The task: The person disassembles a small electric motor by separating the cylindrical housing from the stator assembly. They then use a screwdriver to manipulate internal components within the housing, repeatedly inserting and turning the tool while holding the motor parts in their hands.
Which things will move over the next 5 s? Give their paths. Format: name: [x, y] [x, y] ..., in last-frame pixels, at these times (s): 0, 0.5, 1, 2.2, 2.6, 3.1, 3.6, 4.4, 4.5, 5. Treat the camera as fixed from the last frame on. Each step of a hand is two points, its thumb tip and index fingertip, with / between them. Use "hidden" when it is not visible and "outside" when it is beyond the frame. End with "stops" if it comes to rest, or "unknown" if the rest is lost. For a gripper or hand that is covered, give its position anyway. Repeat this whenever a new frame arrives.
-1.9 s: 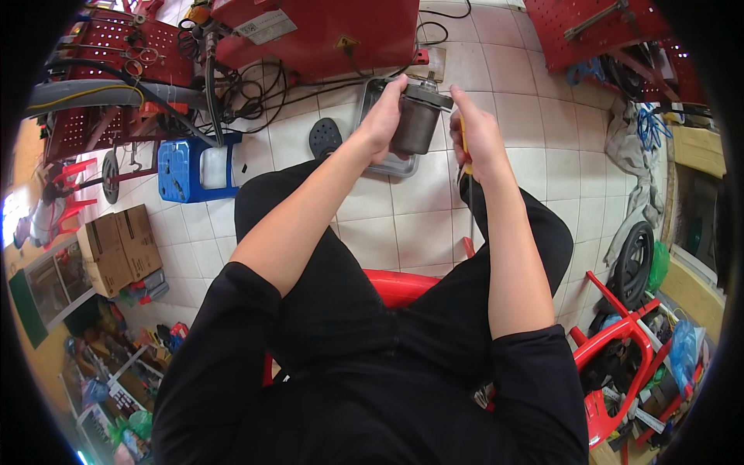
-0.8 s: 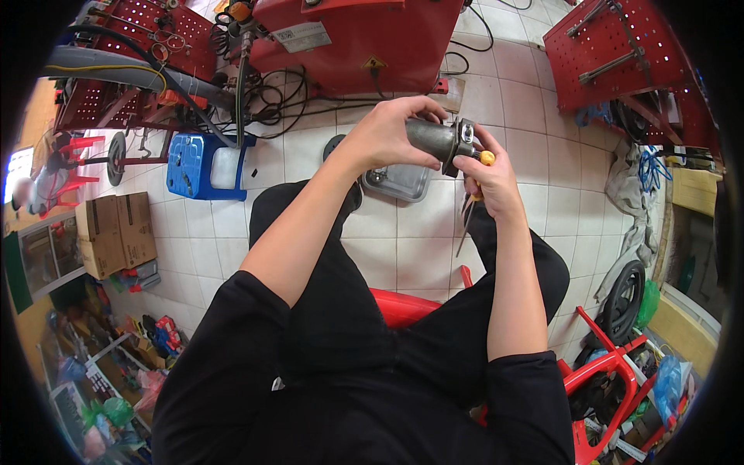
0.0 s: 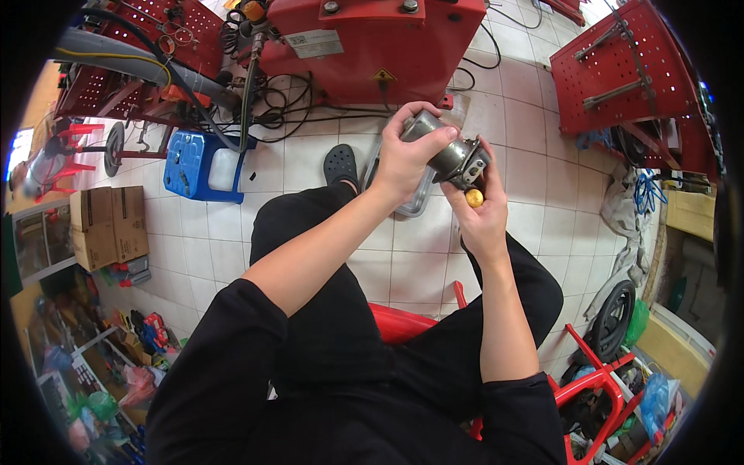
cylindrical motor housing with rotor shaft: [432, 139] [433, 142] [429, 140] [369, 101] [368, 103] [374, 105] [389, 114] [358, 115] [352, 108] [355, 98]
motor end cap with brush holder: [466, 166] [463, 166] [457, 166] [504, 174] [514, 185] [489, 172] [513, 160] [403, 191] stops
long screwdriver with red and yellow handle: [474, 201] [472, 197] [465, 198] [476, 230] [476, 235] [492, 203] [481, 216] [424, 233] [426, 231] [439, 162]
left hand: [452, 132]/[439, 114] [437, 115]/[435, 113] [432, 110]/[430, 110] [346, 72]/[371, 78] [346, 73]/[371, 77] [351, 73]/[376, 80] [366, 81]/[385, 88] [333, 81]/[363, 87] [336, 74]/[366, 83] [336, 68]/[366, 74]
right hand: [445, 185]/[476, 140] [442, 182]/[469, 141] [437, 180]/[464, 145] [532, 178]/[483, 141] [535, 184]/[482, 140] [468, 182]/[490, 143] [530, 164]/[496, 153] [394, 195]/[416, 195] [398, 198]/[416, 197] [416, 130]/[421, 123]

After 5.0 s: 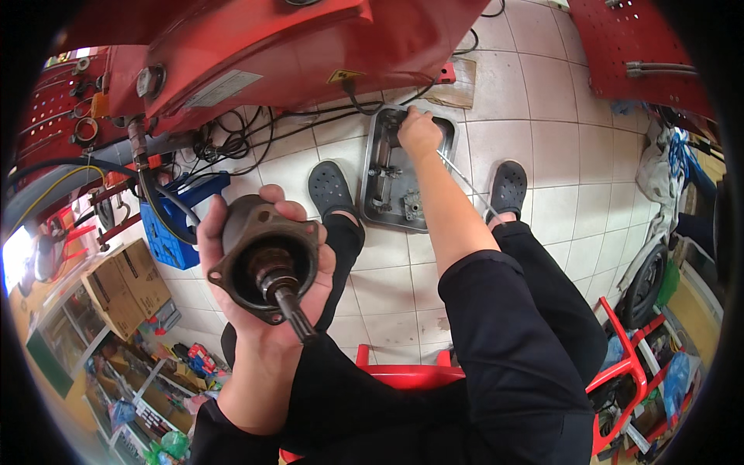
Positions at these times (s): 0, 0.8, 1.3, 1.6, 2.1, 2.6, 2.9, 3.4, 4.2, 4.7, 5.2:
cylindrical motor housing with rotor shaft: [267, 263] [294, 208] [422, 265] [409, 239] [424, 259] [413, 258] [405, 262] [402, 265] [414, 264] [414, 267] [413, 261]
dark grey motor end cap: [395, 120] [457, 159] [483, 323] [498, 254] [472, 292] [443, 349] [441, 311] [430, 322] [444, 314] [440, 327] [439, 330]
long screwdriver with red and yellow handle: [444, 159] [535, 248] [490, 354] [492, 315] [490, 328] [493, 346] [509, 327] [474, 348] [507, 324] [492, 347] [499, 355]
left hand: [214, 205]/[269, 189] [232, 195]/[269, 172] [371, 235]/[411, 223] [384, 220]/[415, 200] [399, 226]/[432, 210] [386, 220]/[445, 212] [388, 223]/[451, 221] [390, 228]/[446, 236] [408, 227]/[453, 227] [414, 231]/[464, 228] [409, 229]/[463, 226]
right hand: [407, 123]/[413, 110] [516, 161]/[497, 143] [518, 305]/[496, 292] [508, 253]/[490, 259] [489, 286]/[480, 288] [455, 337]/[492, 276] [449, 323]/[504, 286] [415, 339]/[463, 302] [447, 327]/[496, 294] [452, 337]/[459, 309] [442, 355]/[491, 306]

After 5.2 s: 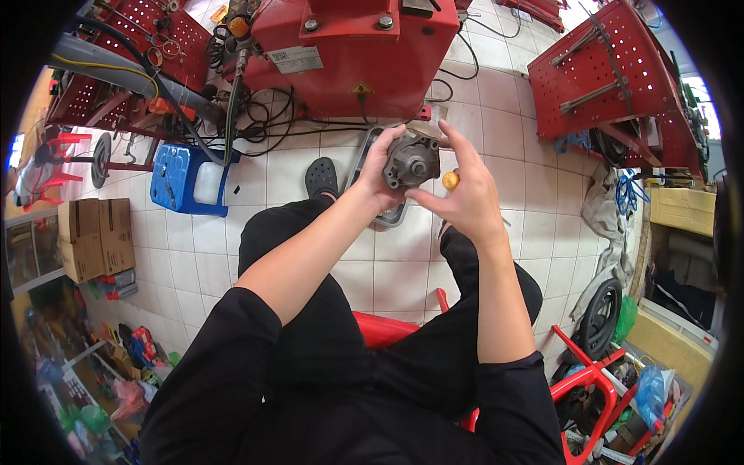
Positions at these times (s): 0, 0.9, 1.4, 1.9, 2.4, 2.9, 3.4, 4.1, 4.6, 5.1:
cylindrical motor housing with rotor shaft: [398, 151] [398, 149] [379, 126] [394, 129] [401, 140] [399, 136] [374, 118] [306, 100] [303, 94] [319, 95]
dark grey motor end cap: [414, 162] [385, 151] [458, 138] [406, 129] [465, 152] [469, 144] [484, 142] [395, 109] [384, 97] [377, 105]
long screwdriver with red and yellow handle: [451, 181] [447, 176] [461, 203] [456, 177] [449, 179] [471, 175] [464, 195] [417, 159] [415, 159] [412, 192]
left hand: [400, 125]/[426, 135] [381, 114]/[399, 122] [359, 98]/[375, 104] [379, 108]/[396, 111] [391, 115]/[420, 122] [383, 114]/[401, 120] [351, 101]/[370, 103] [285, 94]/[317, 87] [294, 84]/[330, 88] [305, 87]/[336, 90]
right hand: [415, 189]/[439, 130] [418, 181]/[450, 138] [493, 149]/[461, 147] [420, 173]/[455, 121] [413, 179]/[450, 124] [442, 166]/[467, 120] [518, 142]/[481, 140] [400, 136]/[412, 148] [370, 135]/[388, 135] [384, 138]/[397, 137]

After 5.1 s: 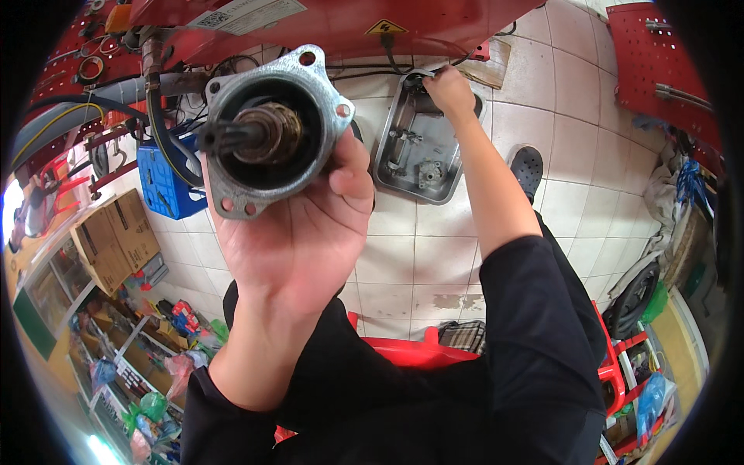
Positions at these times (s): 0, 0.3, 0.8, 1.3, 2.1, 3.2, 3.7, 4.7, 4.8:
cylindrical motor housing with rotor shaft: [274, 133] [273, 148] [315, 151] [335, 119] [456, 185] [469, 214] [477, 235] [491, 260] [488, 263]
motor end cap with brush holder: [431, 173] [427, 181] [434, 169] [461, 127] [594, 365] [573, 348] [571, 346] [555, 347] [559, 351]
long screwdriver with red and yellow handle: [463, 161] [459, 184] [457, 202] [474, 184] [519, 399] [516, 390] [514, 390] [505, 387] [506, 389]
left hand: [226, 139]/[322, 92] [224, 158]/[310, 104] [259, 156]/[346, 103] [268, 108]/[325, 88] [400, 129]/[461, 158] [410, 147]/[507, 183] [425, 163]/[519, 196] [464, 203]/[524, 195] [470, 217]/[528, 197]
right hand: [424, 86]/[441, 83] [420, 150]/[432, 141] [422, 176]/[440, 163] [471, 146]/[461, 119] [604, 407]/[581, 282] [587, 397]/[547, 282] [586, 393]/[544, 284] [562, 403]/[528, 285] [559, 409]/[534, 280]

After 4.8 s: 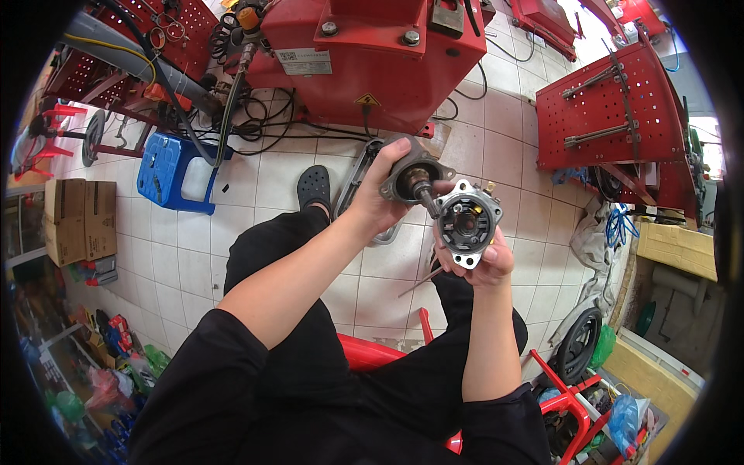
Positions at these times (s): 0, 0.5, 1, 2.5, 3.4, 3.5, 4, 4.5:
motor end cap with brush holder: [467, 222] [457, 235] [456, 240] [441, 191] [442, 194] stops
long screwdriver with red and yellow handle: [443, 269] [479, 252] [480, 255] [471, 221] [471, 228] [473, 230] [469, 229] [464, 227]
left hand: [401, 133]/[429, 147] [404, 141]/[425, 144] [402, 141]/[420, 143] [425, 153]/[414, 148] [433, 161]/[412, 140] [434, 162]/[413, 141] [433, 161]/[416, 138] [436, 163]/[411, 131]
right hand: [484, 253]/[441, 193] [460, 269]/[440, 194] [461, 270]/[440, 192] [443, 200]/[450, 182] [448, 199]/[445, 182] [448, 199]/[446, 180] [447, 201]/[442, 184] [433, 210]/[447, 180]

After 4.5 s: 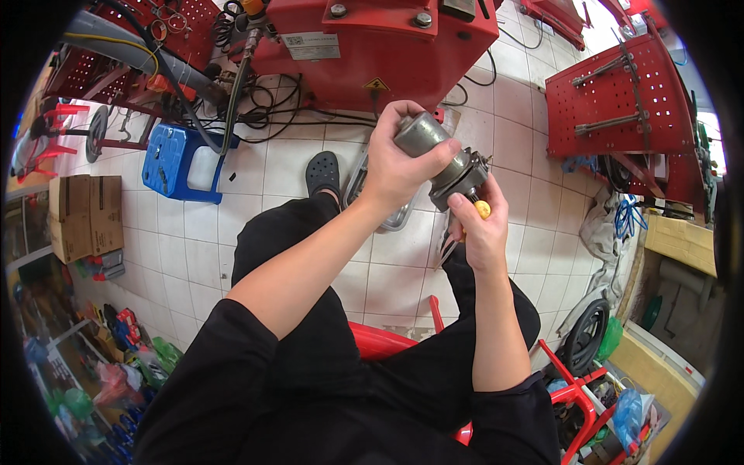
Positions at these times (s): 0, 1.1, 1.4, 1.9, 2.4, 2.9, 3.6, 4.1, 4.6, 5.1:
cylindrical motor housing with rotor shaft: [430, 146] [369, 103] [377, 109] [379, 111] [383, 112] [387, 115] [397, 127] [399, 129] [399, 128] [388, 126]
motor end cap with brush holder: [462, 181] [494, 204] [500, 207] [502, 210] [507, 205] [498, 199] [476, 199] stops
long screwdriver with red and yellow handle: [480, 213] [456, 252] [464, 256] [463, 258] [464, 261] [469, 257] [471, 248] stops
left hand: [452, 146]/[425, 114] [350, 75]/[361, 75] [361, 79]/[372, 82] [363, 79]/[375, 81] [365, 80]/[381, 84] [369, 80]/[388, 89] [380, 87]/[392, 96] [384, 88]/[394, 99] [383, 88]/[393, 100] [368, 86]/[398, 98]
right hand: [449, 194]/[461, 165] [524, 232]/[464, 169] [534, 237]/[464, 169] [540, 237]/[464, 171] [545, 226]/[462, 175] [526, 226]/[457, 175] [479, 231]/[452, 178] stops

